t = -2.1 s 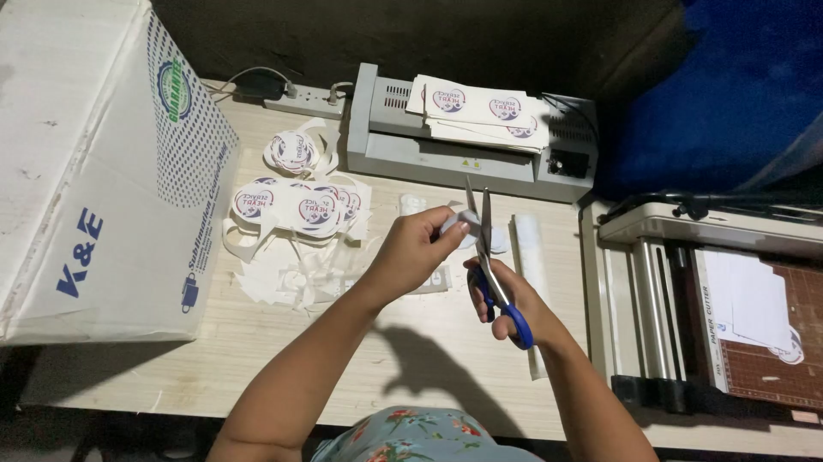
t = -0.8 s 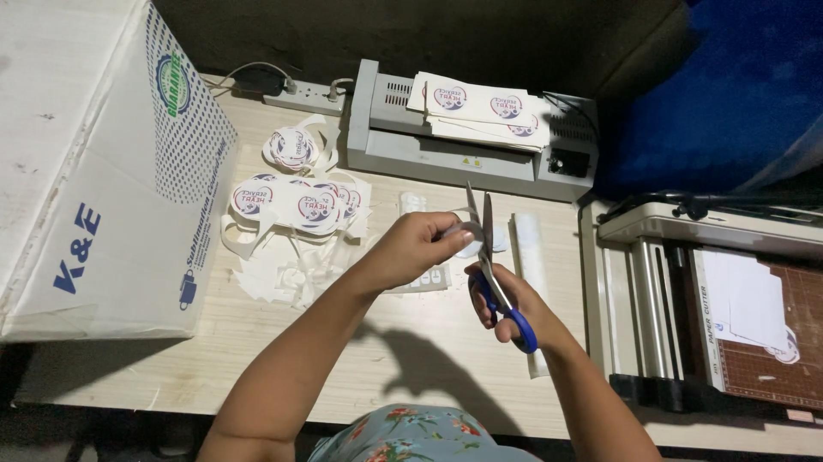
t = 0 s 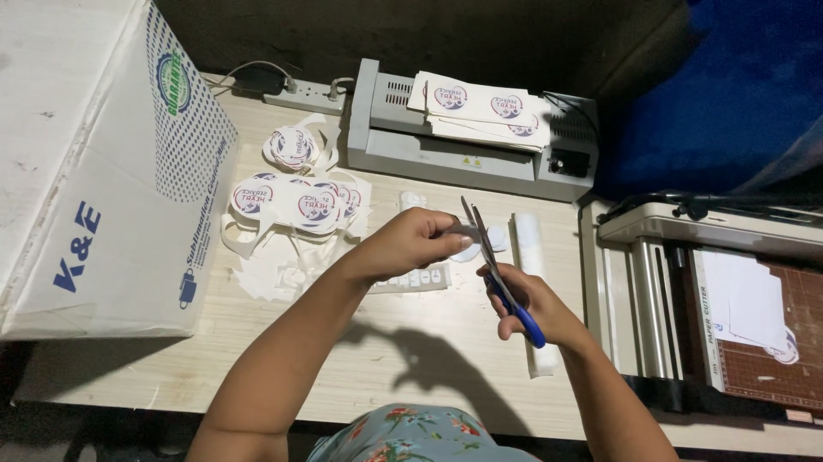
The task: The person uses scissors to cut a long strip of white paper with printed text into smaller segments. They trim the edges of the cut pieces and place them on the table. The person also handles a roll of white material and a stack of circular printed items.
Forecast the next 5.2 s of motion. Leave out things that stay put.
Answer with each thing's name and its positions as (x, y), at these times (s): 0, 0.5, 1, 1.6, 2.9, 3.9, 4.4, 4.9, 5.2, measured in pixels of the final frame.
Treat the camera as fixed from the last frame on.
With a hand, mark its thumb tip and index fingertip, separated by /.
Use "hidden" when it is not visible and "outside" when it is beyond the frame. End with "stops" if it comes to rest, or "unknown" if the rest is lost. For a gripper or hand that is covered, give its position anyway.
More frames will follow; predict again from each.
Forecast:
blue-handled scissors: (495, 269) (506, 220) (491, 227) (471, 263) (474, 267) (484, 262) (516, 243) (521, 252) (524, 247)
small round white cutout: (464, 231) (459, 253) (448, 227) (448, 228) (450, 233) (454, 281) (489, 261) (497, 245) (499, 241)
left hand: (467, 242)/(459, 258) (468, 261)/(452, 267) (454, 228)/(462, 220) (455, 226)/(454, 232) (461, 232)/(456, 239) (449, 286)/(450, 281) (484, 269)/(485, 260) (487, 255)/(490, 237) (490, 258)/(493, 239)
right hand: (502, 335)/(478, 274) (470, 260)/(477, 220) (476, 271)/(467, 226) (487, 336)/(445, 269) (483, 331)/(449, 276) (462, 282)/(471, 263) (499, 252)/(515, 241) (503, 260)/(518, 250) (506, 256)/(520, 249)

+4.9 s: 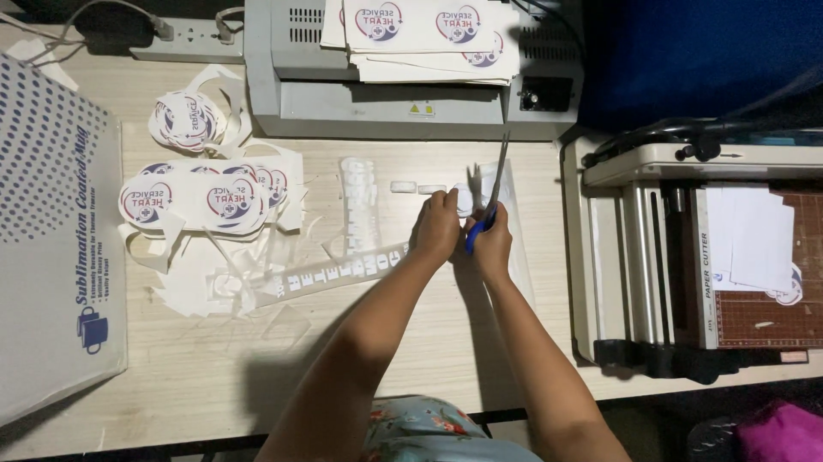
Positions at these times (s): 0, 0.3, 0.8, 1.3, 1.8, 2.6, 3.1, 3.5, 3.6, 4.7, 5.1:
blue-handled scissors: (491, 205) (495, 199) (411, 223) (427, 230) (499, 228) (405, 343) (400, 339) (399, 322) (400, 324) (441, 253) (449, 249)
long translucent strip with white lettering: (337, 273) (337, 273) (337, 273) (346, 277) (373, 207) (229, 301) (209, 334) (199, 337) (201, 331) (273, 297) (278, 289)
small white-lettered name label: hidden hidden hidden hidden hidden hidden hidden hidden hidden (400, 274) (416, 259)
left hand: (452, 211)/(453, 189) (454, 219)/(456, 195) (385, 302)/(387, 287) (317, 265)/(321, 256) (255, 299)/(232, 281) (364, 255)/(363, 235) (363, 263)/(364, 242) (358, 257)/(360, 236) (358, 256)/(362, 237) (374, 245)/(373, 237) (370, 238)/(371, 235)
right hand: (470, 219)/(488, 202) (474, 214)/(491, 200) (415, 239)/(417, 212) (422, 253)/(425, 226) (466, 245)/(486, 217) (398, 428)/(392, 316) (398, 424)/(381, 318) (380, 395)/(385, 318) (383, 398)/(382, 319) (400, 290)/(418, 248) (411, 276)/(432, 241)

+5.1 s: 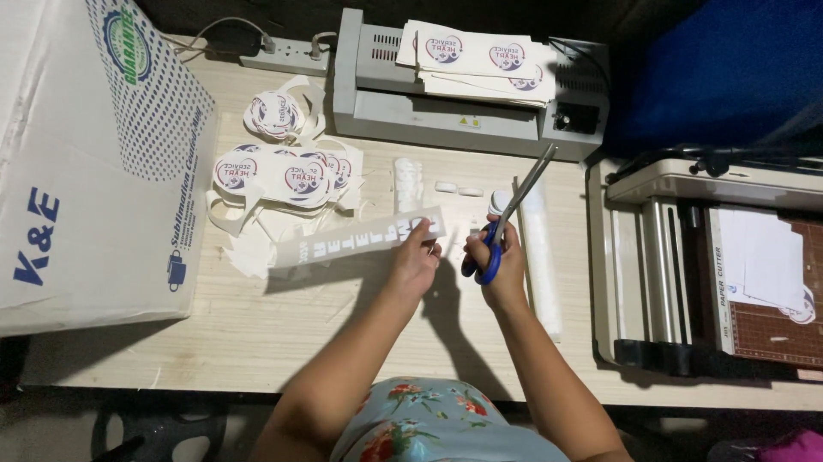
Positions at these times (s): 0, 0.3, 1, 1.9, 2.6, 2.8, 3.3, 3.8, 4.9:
blue-handled scissors: (503, 221) (503, 216) (496, 195) (460, 247) (523, 226) (523, 209) (522, 205) (459, 262) (493, 248)
long translucent strip with white lettering: (360, 239) (387, 257) (380, 260) stops
small white-lettered name label: (473, 228) (473, 229) (447, 211) (439, 193) (466, 221) (471, 241) (463, 227) (438, 207) (458, 245)
left hand: (426, 223)/(425, 224) (444, 252)/(451, 269) (454, 216)/(455, 221) (445, 190)/(443, 200) (461, 223)/(468, 221) (469, 246)/(466, 248) (480, 230)/(475, 223) (444, 204)/(450, 206) (450, 232)/(445, 233)
right hand: (470, 239)/(486, 218) (473, 237)/(489, 214) (464, 223)/(476, 190) (441, 306)/(442, 246) (479, 263)/(496, 214) (484, 240)/(501, 196) (486, 228)/(499, 197) (450, 330)/(440, 255) (477, 290)/(471, 251)

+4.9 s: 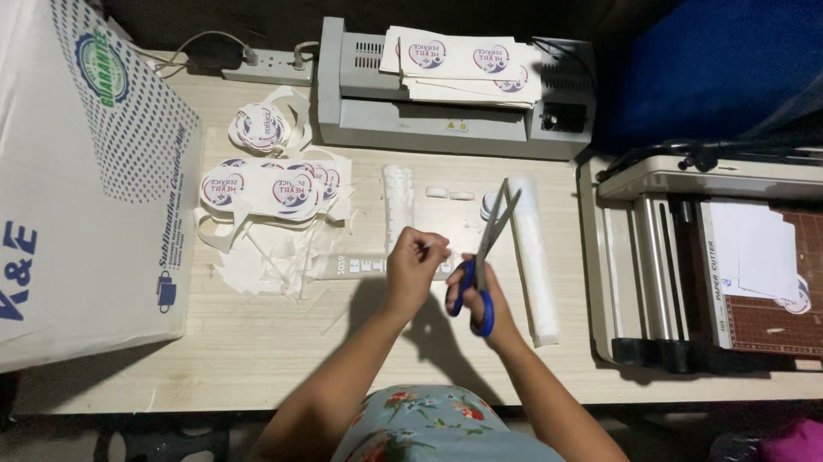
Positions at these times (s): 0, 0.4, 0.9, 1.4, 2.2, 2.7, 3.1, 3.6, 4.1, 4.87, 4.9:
blue-handled scissors: (482, 254) (495, 231) (507, 217) (524, 227) (463, 244) (470, 256) (479, 266) (497, 181) (482, 190) (415, 268) (415, 268)
long translucent strip with white lettering: (377, 266) (377, 266) (377, 266) (377, 266) (377, 266) (390, 265) (384, 242) (408, 282) (363, 241) (315, 236) (314, 237)
small white-lettered name label: (446, 253) (465, 264) (467, 243) (469, 198) (461, 189) stops
left hand: (438, 240)/(433, 241) (459, 257)/(468, 249) (451, 237)/(460, 228) (464, 200)/(463, 197) (436, 235)/(435, 235) (432, 305)/(427, 298) (383, 228)/(388, 221) (422, 262)/(434, 261) (431, 245)/(434, 230) (392, 213)/(396, 205) (391, 212)/(396, 205)
right hand: (467, 297)/(460, 257) (474, 249)/(473, 236) (480, 235)/(486, 221) (499, 235)/(512, 226) (455, 264)/(467, 242) (453, 282)/(456, 258) (459, 296)/(464, 267) (468, 217)/(477, 185) (453, 217)/(457, 204) (421, 338)/(400, 276) (419, 337)/(399, 277)

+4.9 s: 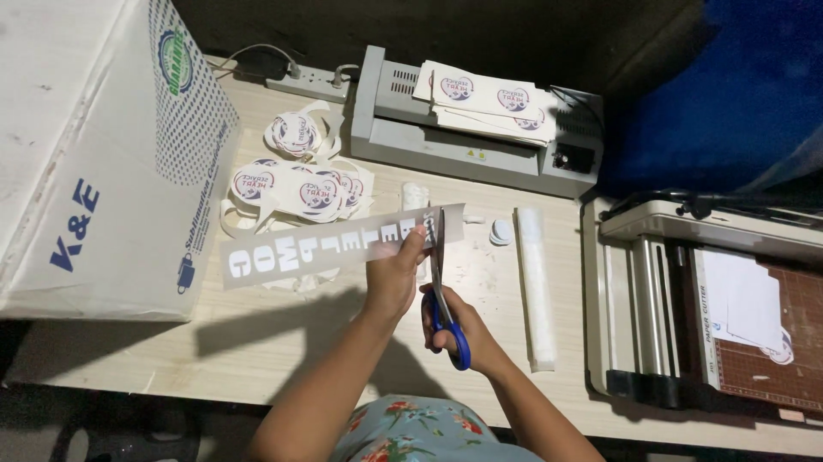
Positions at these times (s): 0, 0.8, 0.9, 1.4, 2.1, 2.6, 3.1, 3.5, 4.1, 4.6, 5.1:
blue-handled scissors: (437, 282) (420, 289) (413, 286) (372, 295) (429, 288) (439, 276) (441, 276) (443, 277) (446, 282) (452, 284) (459, 308)
long translucent strip with white lettering: (342, 245) (320, 246) (314, 246) (264, 280) (332, 231) (341, 223) (362, 230) (376, 230) (391, 224) (417, 219) (409, 209)
left hand: (419, 230)/(422, 224) (401, 232)/(402, 225) (394, 237)/(392, 229) (331, 253)/(325, 248) (407, 222)/(409, 220) (416, 222)/(422, 221) (429, 225)/(442, 230) (432, 228)/(445, 236) (434, 229)/(444, 233) (446, 245)/(449, 251) (427, 242)/(424, 241)
right hand: (441, 343)/(418, 291) (409, 333)/(407, 300) (412, 331)/(397, 296) (370, 318)/(363, 311) (429, 338)/(414, 283) (438, 325)/(421, 275) (440, 331)/(426, 275) (426, 324)/(428, 279) (424, 323)/(432, 290) (434, 318)/(439, 293) (471, 329)/(446, 318)

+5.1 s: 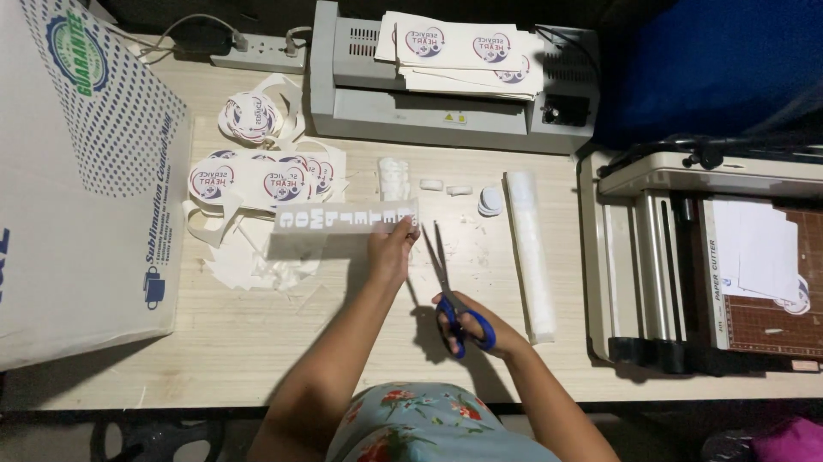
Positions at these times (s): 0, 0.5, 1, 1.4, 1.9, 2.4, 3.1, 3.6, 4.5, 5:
blue-handled scissors: (446, 290) (474, 214) (491, 215) (425, 249) (393, 267) (386, 271) (442, 204) (406, 273) (401, 279) (417, 242)
long translucent strip with white lettering: (345, 219) (378, 237) (273, 335) stops
small 2026 label: hidden (449, 243) (445, 241) (395, 218) (365, 215) (350, 213) (387, 242) (375, 225) (367, 227) (374, 258)
left hand: (408, 218)/(405, 216) (431, 246)/(428, 245) (453, 248)/(448, 240) (393, 213)/(394, 217) (359, 213)/(365, 216) (345, 212)/(350, 212) (391, 242)/(393, 242) (385, 223)/(392, 211) (376, 226)/(383, 222) (376, 265)/(382, 263)
right hand: (459, 313)/(434, 299) (448, 238)/(460, 216) (462, 232)/(476, 215) (412, 280)/(416, 247) (390, 321)/(380, 271) (375, 318)/(377, 279) (406, 240)/(422, 203) (405, 352)/(393, 261) (386, 340)/(388, 284) (387, 289)/(398, 240)

